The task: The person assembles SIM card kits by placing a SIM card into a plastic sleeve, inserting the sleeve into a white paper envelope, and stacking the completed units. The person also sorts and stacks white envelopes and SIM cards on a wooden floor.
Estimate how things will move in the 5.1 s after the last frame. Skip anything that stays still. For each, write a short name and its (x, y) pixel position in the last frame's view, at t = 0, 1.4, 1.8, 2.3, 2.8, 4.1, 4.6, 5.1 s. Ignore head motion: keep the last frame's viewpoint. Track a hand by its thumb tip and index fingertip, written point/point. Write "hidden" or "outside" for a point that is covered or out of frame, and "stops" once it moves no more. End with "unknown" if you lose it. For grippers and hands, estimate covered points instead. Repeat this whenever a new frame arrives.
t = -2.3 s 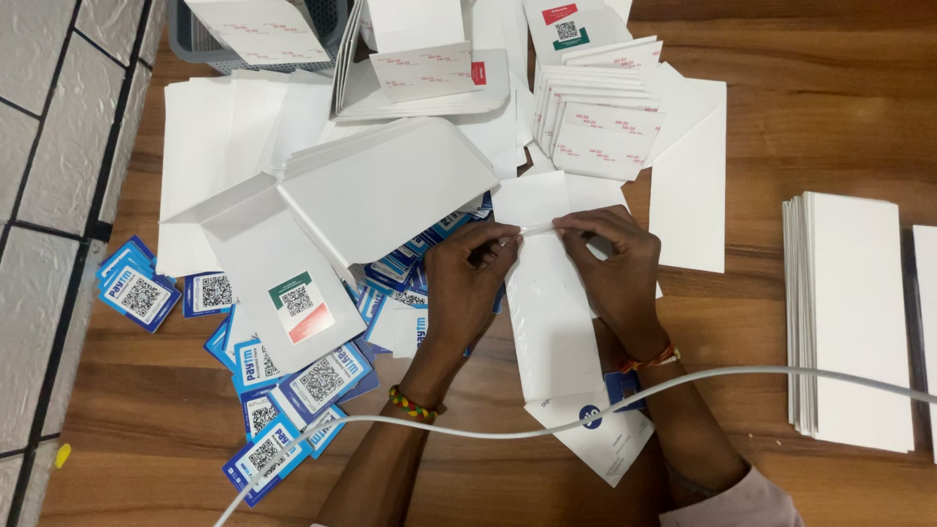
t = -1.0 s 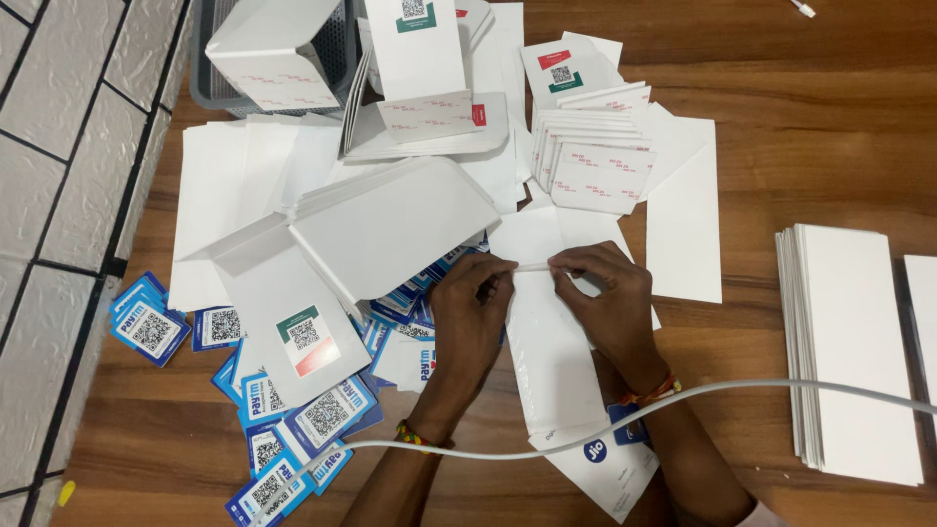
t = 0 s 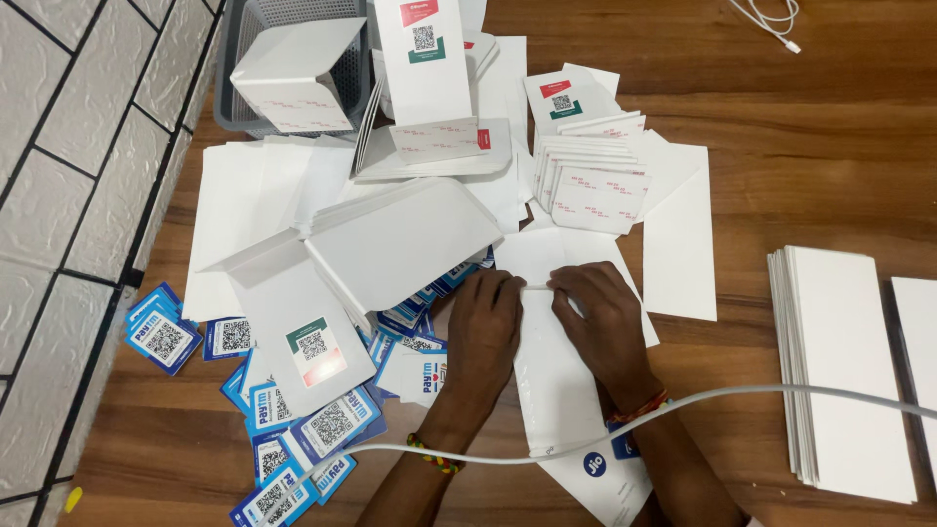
long white plastic sheet: (546, 340) (556, 336) (553, 331) (548, 324) (537, 319) stops
left hand: (517, 302)/(518, 285) (529, 309)/(537, 287) (530, 308)/(536, 290) (528, 287)/(530, 270) (509, 280)/(516, 266) (513, 289)/(523, 275) (517, 284)/(529, 272) (508, 285)/(521, 271)

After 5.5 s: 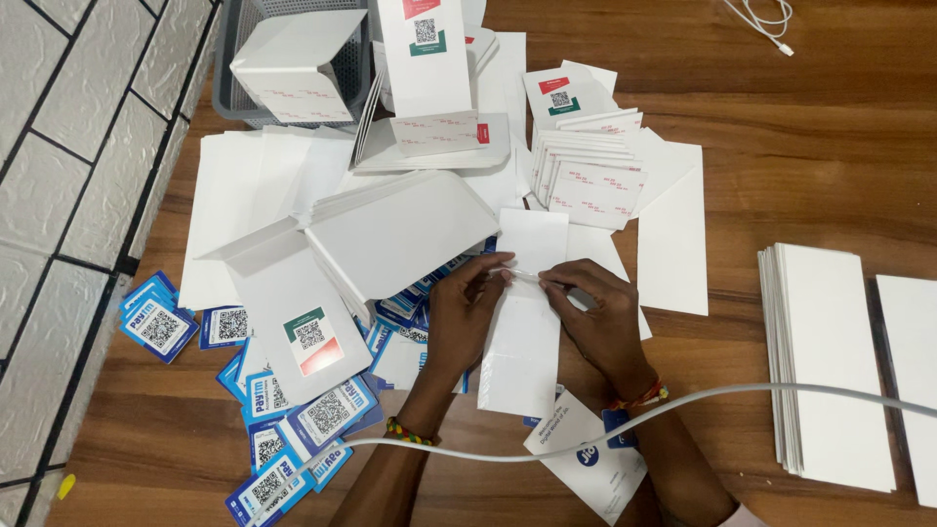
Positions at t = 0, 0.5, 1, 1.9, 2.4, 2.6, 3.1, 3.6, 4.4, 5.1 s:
long white plastic sheet: (526, 312) (526, 311) (528, 311) (539, 318) (545, 311) stops
left hand: (501, 280)/(510, 258) (501, 280)/(515, 269) (513, 282)/(514, 267) (517, 295)/(519, 282) (515, 289)/(518, 276) (514, 288)/(518, 276) (512, 288)/(514, 276) (514, 299)/(517, 285) stops
right hand: (544, 285)/(543, 275) (551, 288)/(544, 276) (546, 287)/(542, 276) (551, 289)/(549, 280) (556, 281)/(553, 265) (558, 274)/(553, 264) (568, 274)/(557, 266) (560, 281)/(558, 268) stops

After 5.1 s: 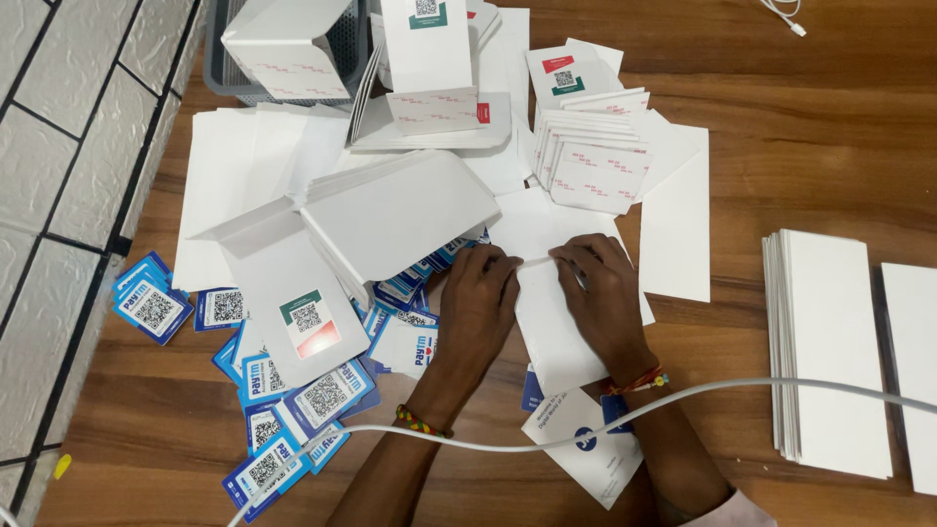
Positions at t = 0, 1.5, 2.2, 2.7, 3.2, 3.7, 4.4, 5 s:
right hand: (561, 262)/(556, 250) (553, 273)/(547, 253) (549, 274)/(544, 259) (550, 275)/(544, 253) (547, 274)/(549, 266) stops

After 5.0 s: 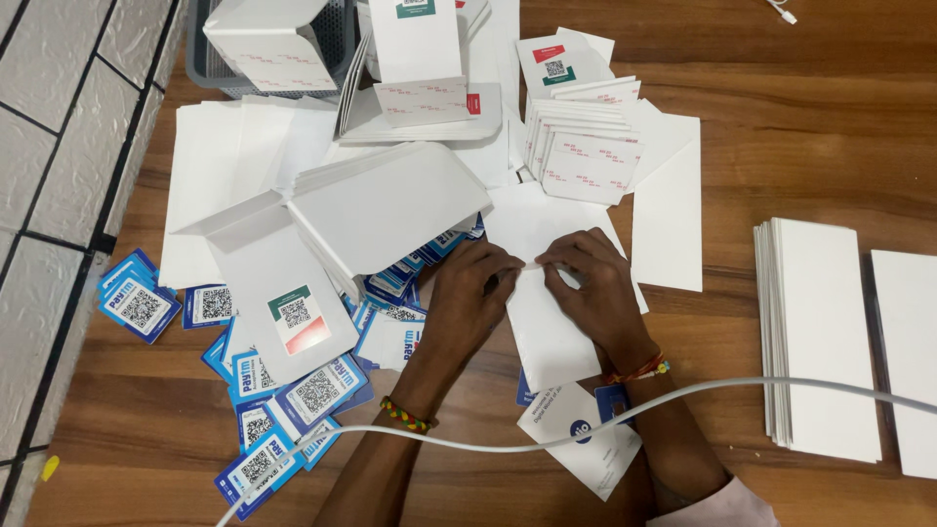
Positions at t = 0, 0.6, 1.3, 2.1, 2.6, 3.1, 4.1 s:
long white plastic sheet: (537, 287) (539, 290) (538, 299) (545, 301) (544, 263) (545, 262) (520, 259)
clear protective film: (531, 266) (533, 276) (532, 287) (540, 294) (550, 271) (545, 269) (527, 261)
left hand: (512, 276)/(516, 266) (520, 290)/(521, 275) (522, 293)/(517, 279) (532, 288)/(497, 219) (525, 274)/(504, 228) (532, 273)/(510, 226) (518, 262)/(510, 240)
right hand: (548, 267)/(541, 257) (548, 273)/(539, 260) (542, 289)/(541, 279) (557, 288)/(558, 283) (570, 267)/(619, 208) (563, 260)/(556, 249) (540, 258)/(534, 249)

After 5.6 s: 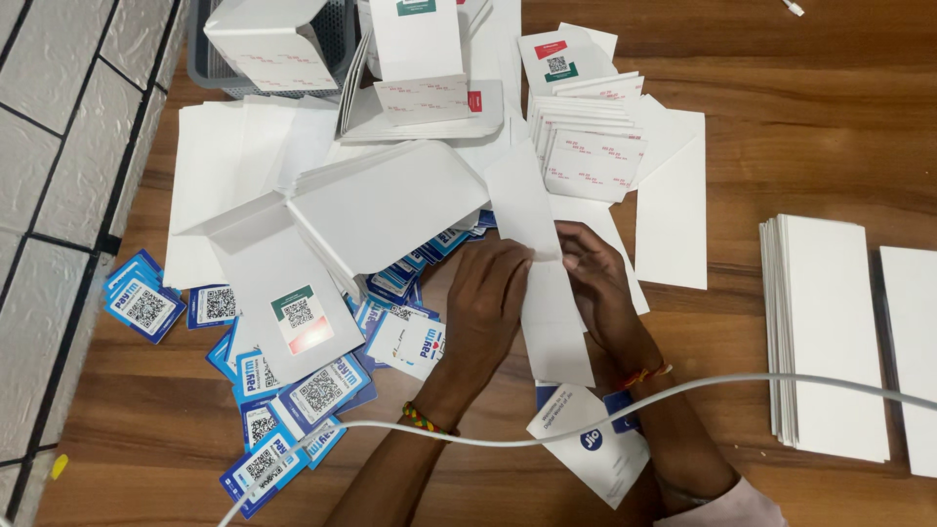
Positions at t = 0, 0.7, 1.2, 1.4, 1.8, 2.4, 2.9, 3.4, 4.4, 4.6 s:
long white plastic sheet: (539, 263) (544, 264) (571, 252) (583, 239) (651, 223) (693, 226) (696, 227) (697, 227) (706, 225) (707, 226)
clear protective film: (543, 259) (548, 277) (571, 306) (576, 323) (588, 318) (567, 309) (538, 281) (523, 269) (517, 265) (517, 265)
left hand: (524, 267)/(524, 252) (534, 278)/(530, 267) (553, 300)/(551, 292) (557, 310)/(557, 301) (568, 322)/(564, 317) (546, 310)/(538, 302) (516, 280)/(497, 276) (478, 271)/(471, 267) (468, 262)/(461, 261) (467, 262)/(461, 262)
right hand: (563, 256)/(545, 225) (565, 257)/(551, 213) (601, 246)/(579, 198) (619, 236)/(594, 183) (688, 230)/(689, 173) (734, 235)/(764, 193) (745, 231)/(780, 208) (744, 233)/(780, 214) (749, 235)/(786, 218) (753, 237)/(788, 217)

